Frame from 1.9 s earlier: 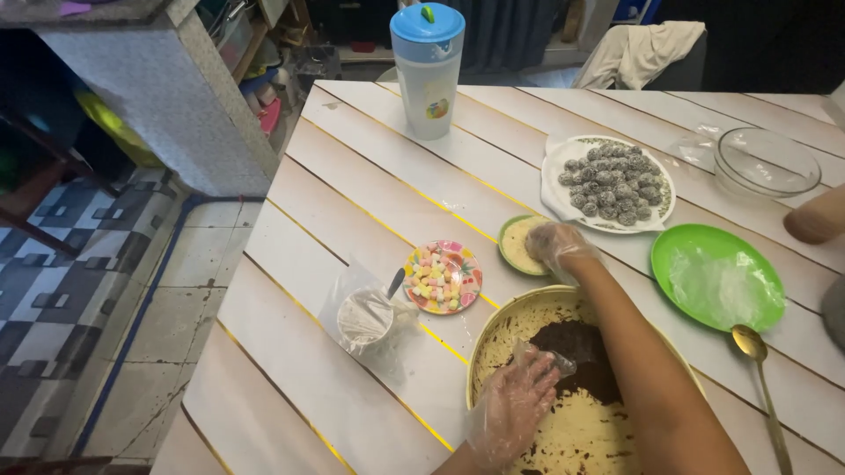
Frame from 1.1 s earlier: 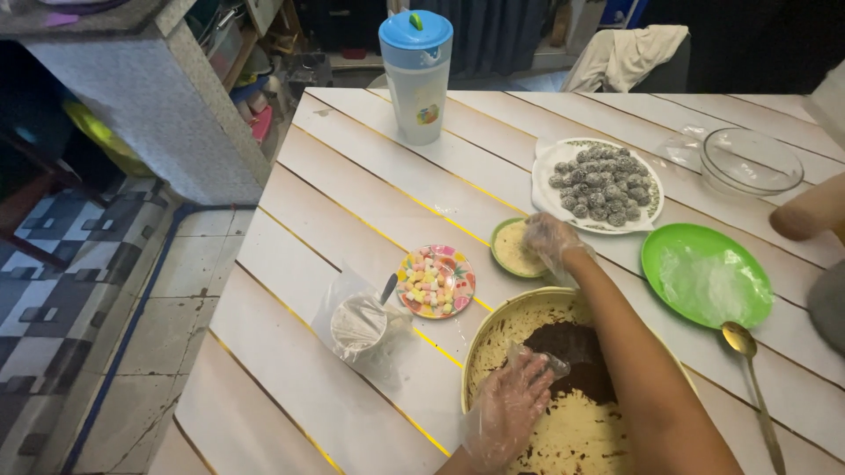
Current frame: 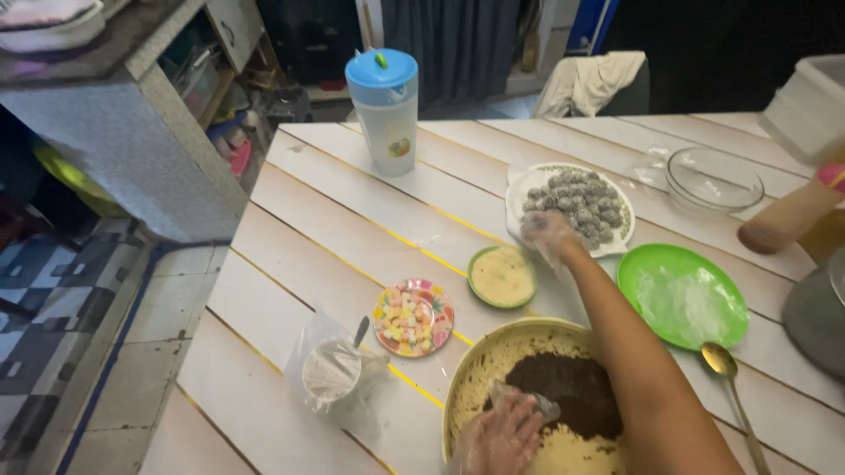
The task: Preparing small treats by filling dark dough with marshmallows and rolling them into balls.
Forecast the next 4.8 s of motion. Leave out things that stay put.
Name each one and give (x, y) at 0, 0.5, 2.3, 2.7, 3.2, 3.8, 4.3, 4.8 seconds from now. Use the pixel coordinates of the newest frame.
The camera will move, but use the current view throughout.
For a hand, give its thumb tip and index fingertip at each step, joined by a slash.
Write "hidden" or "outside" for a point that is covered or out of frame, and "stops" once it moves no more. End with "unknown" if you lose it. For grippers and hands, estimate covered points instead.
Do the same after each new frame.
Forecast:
gold spoon: (735, 400) (735, 400) (643, 427) (624, 410) (632, 403) (644, 424) (623, 427) (613, 454)
crumb-coated dough ball: (531, 230) (556, 203) hidden hidden hidden hidden hidden hidden
left hand: (493, 410)/(515, 395) (494, 415)/(519, 397) (453, 394)/(467, 367) stops
right hand: (519, 233)/(521, 218) (549, 207)/(548, 202) (732, 457)/(652, 423) (667, 426)/(630, 401) (650, 401)/(664, 401) (726, 455)/(651, 420) (673, 462)/outside outside

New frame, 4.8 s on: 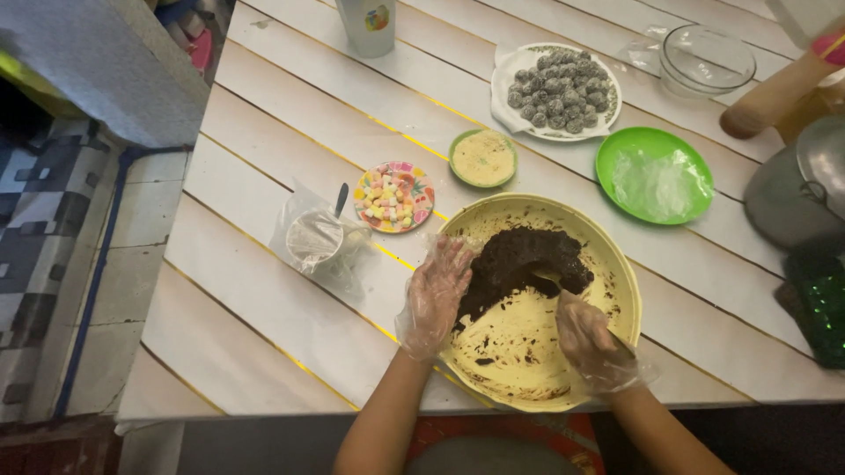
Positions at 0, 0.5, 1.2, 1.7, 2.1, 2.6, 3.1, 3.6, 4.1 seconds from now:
gold spoon: (576, 301) (605, 291) (577, 277) (585, 258) (578, 281) (576, 306) (601, 310) (606, 295) (611, 308)
small portion of dark dough: hidden hidden hidden hidden hidden hidden (548, 294) (553, 283) (528, 299)
left hand: (431, 258)/(446, 237) (430, 259)/(447, 237) (430, 262)/(447, 237) (432, 261)/(448, 236) (432, 262)/(448, 237) (433, 262)/(449, 236) (431, 260)/(447, 239) (487, 260)/(522, 266) (528, 296)/(554, 293)
right hand: (601, 343)/(622, 359) (670, 302)/(637, 290) (644, 299)/(600, 277) (646, 273)/(626, 265) (605, 282)/(600, 281) (585, 309)/(596, 314) (605, 325)/(590, 314) (608, 297)/(593, 279) (596, 306)/(580, 303)

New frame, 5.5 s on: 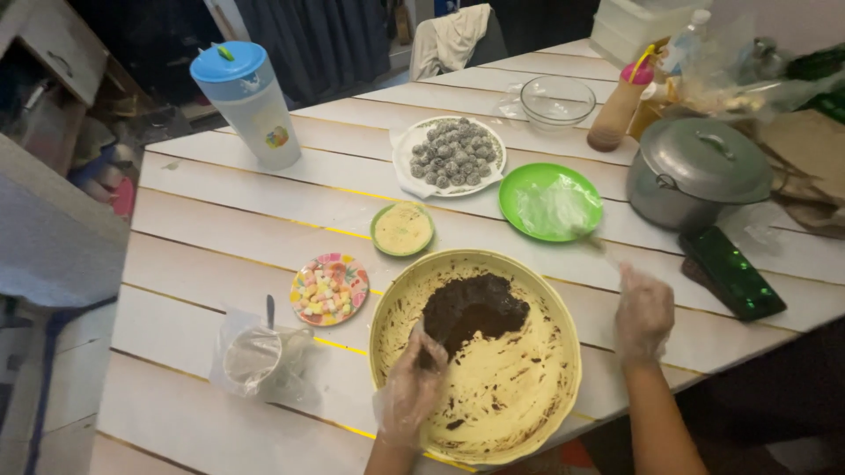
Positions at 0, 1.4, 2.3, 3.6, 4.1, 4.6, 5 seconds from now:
gold spoon: (610, 259) (592, 275) stops
small portion of dark dough: (425, 356) (423, 355) (411, 371) hidden (410, 381) (409, 380) (416, 381)
left hand: (416, 333)/(430, 319) (404, 338)/(424, 315) (391, 344)/(418, 315) (394, 343)/(420, 311) (388, 347)/(415, 313) stops
right hand: (620, 273)/(645, 279) (428, 394)/(413, 372) (430, 392)/(412, 363) (430, 392)/(430, 370) (436, 426)/(414, 387) (432, 413)/(412, 379) (428, 423)/(421, 368)

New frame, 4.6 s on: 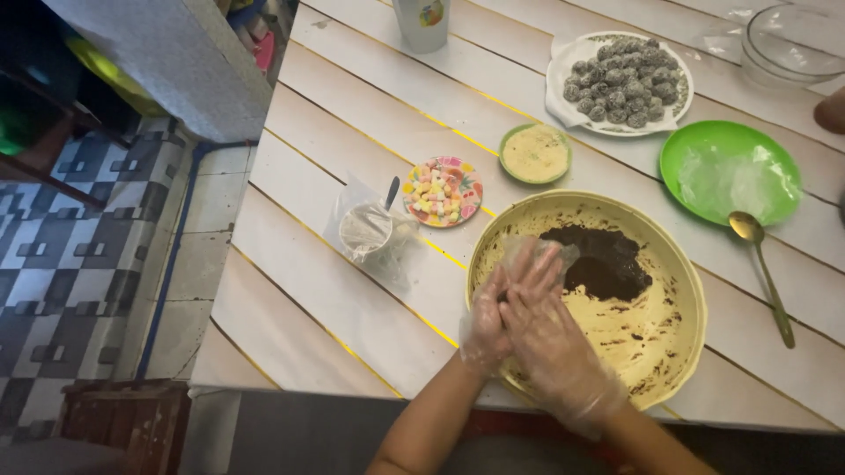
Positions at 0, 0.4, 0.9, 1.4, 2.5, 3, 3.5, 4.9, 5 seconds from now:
small portion of dark dough: (504, 302) (509, 306) (513, 310) hidden (513, 306) (512, 309) (510, 301) (424, 308) (427, 307)
left hand: (501, 264)/(536, 242) (494, 259)/(533, 236) (494, 261)/(538, 240) (496, 258)/(531, 238) (502, 262)/(541, 243) (494, 260)/(535, 239) (491, 260)/(531, 234) (402, 279)/(426, 248) (405, 277)/(429, 247)
right hand: (514, 340)/(505, 303) (507, 347)/(515, 296) (549, 273)/(545, 243) (510, 348)/(501, 301) (541, 315)/(518, 284) (535, 341)/(519, 296) (534, 323)/(526, 276) (449, 198)/(448, 203) (446, 199)/(445, 200)

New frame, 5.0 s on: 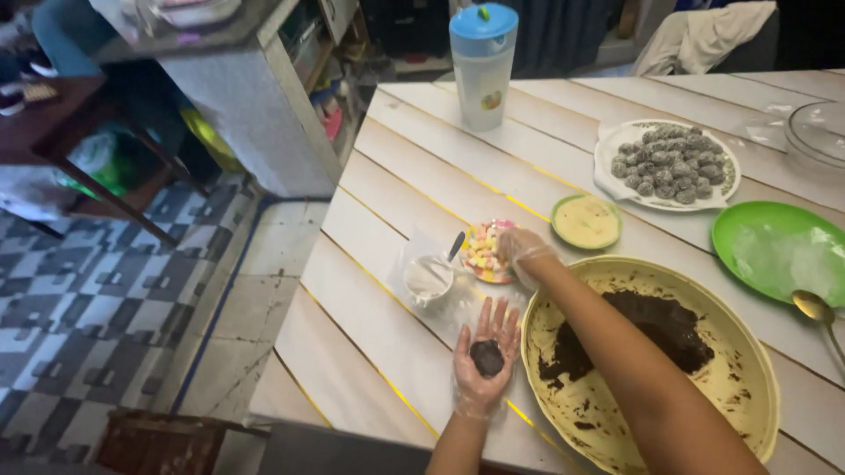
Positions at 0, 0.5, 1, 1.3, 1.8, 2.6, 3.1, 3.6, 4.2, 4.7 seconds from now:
right hand: (504, 257)/(503, 257) (519, 256)/(520, 258) (513, 245)/(514, 255) (513, 245)/(511, 248) (519, 247)/(522, 259) (517, 275)/(524, 252) (511, 242)/(515, 256) (510, 245)/(517, 256) (517, 252)/(514, 261) (519, 215)/(514, 212)

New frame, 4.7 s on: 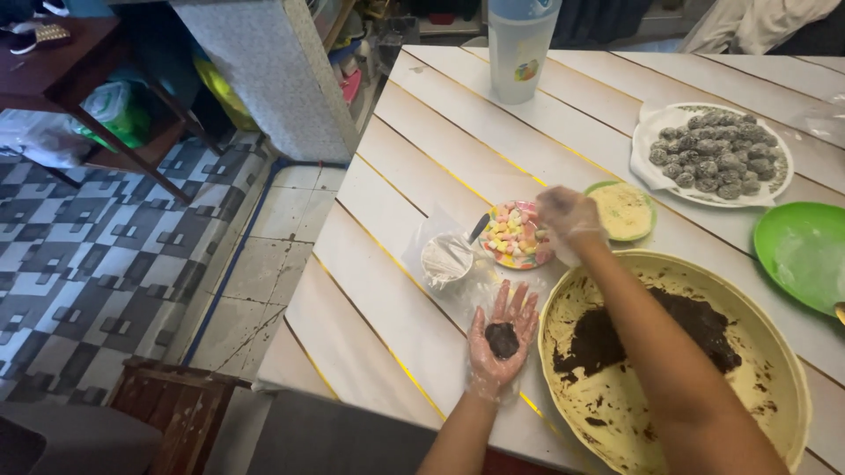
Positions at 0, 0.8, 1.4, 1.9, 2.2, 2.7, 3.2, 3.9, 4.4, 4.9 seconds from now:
small portion of dark dough: (500, 339) (613, 361) (608, 364) (609, 365) (612, 366) (611, 369) (618, 374) (615, 373) (630, 379) (629, 380)
pale yellow mini marshmallow: hidden (624, 355) (626, 355) (627, 355) (618, 361) (609, 367) (616, 375) (621, 376) (625, 377) (630, 376)
left hand: (480, 305)/(506, 283) (609, 317)/(641, 302) (601, 317)/(633, 299) (602, 317)/(636, 299) (602, 316)/(643, 299) (602, 321)/(635, 304) (610, 325)/(645, 308) (606, 323)/(646, 305) (608, 320)/(649, 326) (612, 316)/(660, 322)
right hand: (546, 197)/(541, 194) (619, 371)/(627, 352) (622, 371)/(616, 358) (620, 366)/(622, 350) (619, 366)/(615, 353) (615, 377)/(617, 376) (628, 375)/(621, 375) (611, 371)/(614, 376) (621, 373)/(623, 349) (625, 391)/(622, 356)

